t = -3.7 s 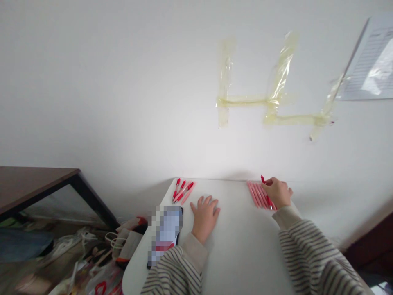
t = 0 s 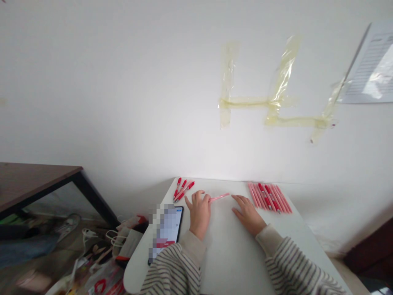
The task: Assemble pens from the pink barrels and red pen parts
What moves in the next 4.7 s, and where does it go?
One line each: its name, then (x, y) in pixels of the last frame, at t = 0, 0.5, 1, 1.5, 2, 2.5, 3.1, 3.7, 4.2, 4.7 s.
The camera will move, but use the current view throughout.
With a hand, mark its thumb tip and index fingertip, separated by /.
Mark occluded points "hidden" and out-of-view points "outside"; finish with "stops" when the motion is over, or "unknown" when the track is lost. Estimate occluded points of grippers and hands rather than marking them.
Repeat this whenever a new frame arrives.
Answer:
translucent pink pen front section: (225, 195) (230, 205) (230, 204) (230, 204) (230, 204) (230, 202) stops
left hand: (210, 201)/(211, 200) (216, 206)/(218, 202) (216, 205)/(217, 204) (212, 203)/(216, 203) (211, 205)/(217, 206) (212, 203)/(217, 206) (216, 204)/(218, 205) stops
right hand: (235, 208)/(231, 197) (234, 205)/(232, 205) (236, 204)/(233, 203) (236, 206)/(232, 203) (237, 205)/(231, 203) (240, 202)/(231, 202) (238, 202)/(234, 195) (238, 202)/(236, 202) stops

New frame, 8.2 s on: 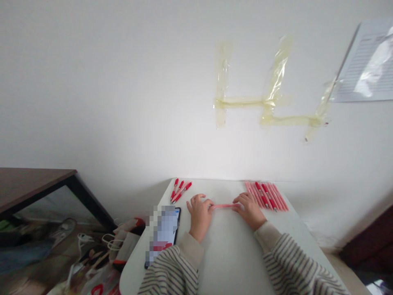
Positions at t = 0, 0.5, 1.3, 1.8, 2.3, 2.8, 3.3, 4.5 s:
pink pen barrel: (216, 206) (216, 207) (216, 206) (214, 206) (205, 201) (206, 201) (207, 202) hidden
small pink pen tip: hidden hidden hidden hidden (228, 200) (226, 208) (226, 206) (221, 213)
left hand: (213, 208)/(213, 206) (211, 205)/(212, 206) (211, 205)/(212, 206) (208, 207)/(210, 205) (200, 203)/(201, 203) (205, 202)/(202, 204) (207, 204)/(204, 201) (224, 213)/(223, 212)

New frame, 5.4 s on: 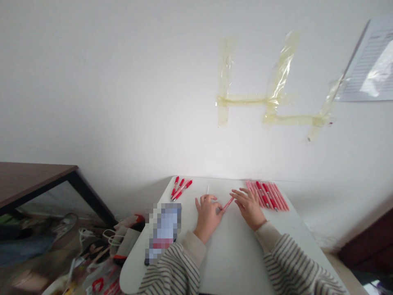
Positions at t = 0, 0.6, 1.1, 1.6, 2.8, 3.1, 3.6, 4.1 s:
small pink pen tip: (222, 211) (222, 209) (221, 208) (218, 205) stops
left hand: (223, 212)/(223, 211) (222, 211)/(222, 210) (221, 210)/(222, 210) (218, 207)/(217, 208) (216, 200)/(216, 201) (216, 198)/(215, 198) (219, 205)/(219, 202) (219, 205)/(219, 204)
right hand: (237, 200)/(229, 194) (237, 199)/(232, 197) (238, 199)/(233, 197) (240, 197)/(236, 195) (239, 200)/(237, 198) (241, 200)/(237, 198) (243, 200)/(237, 198) (239, 203)/(235, 203)

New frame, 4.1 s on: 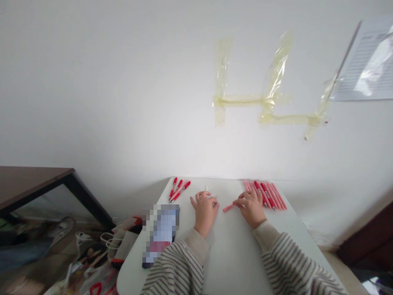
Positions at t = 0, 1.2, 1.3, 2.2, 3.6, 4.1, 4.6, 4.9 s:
left hand: (217, 205)/(217, 205) (220, 204)/(221, 203) (220, 204)/(221, 203) (220, 203)/(221, 202) (221, 204)/(220, 206) (222, 205)/(222, 205) (210, 201)/(210, 197) (207, 199)/(203, 198)
right hand: (237, 203)/(233, 203) (231, 204)/(229, 198) (231, 204)/(229, 198) (230, 204)/(228, 197) (234, 202)/(232, 199) stops

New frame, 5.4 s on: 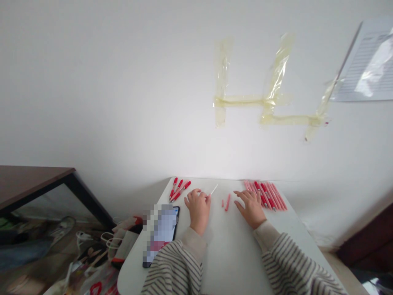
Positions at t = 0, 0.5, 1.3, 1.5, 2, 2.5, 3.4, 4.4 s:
pink pen barrel: (208, 197) (218, 204) (208, 200) (204, 200) (205, 202) hidden hidden hidden
thin white pen refill: (214, 190) (226, 202) (228, 196) (228, 198) (228, 199) (225, 201) (218, 196) (216, 198)
left hand: (208, 197)/(207, 198) (222, 205)/(219, 203) (208, 199)/(206, 201) (202, 200)/(201, 200) (203, 201)/(201, 201) (214, 205)/(212, 195) (212, 203)/(212, 205) (216, 208)/(216, 206)
right hand: (237, 200)/(234, 193) (233, 202)/(229, 198) (238, 196)/(235, 196) (237, 197)/(235, 196) (237, 197)/(235, 197) (236, 198)/(234, 198) (235, 201)/(232, 193) (234, 205)/(229, 201)

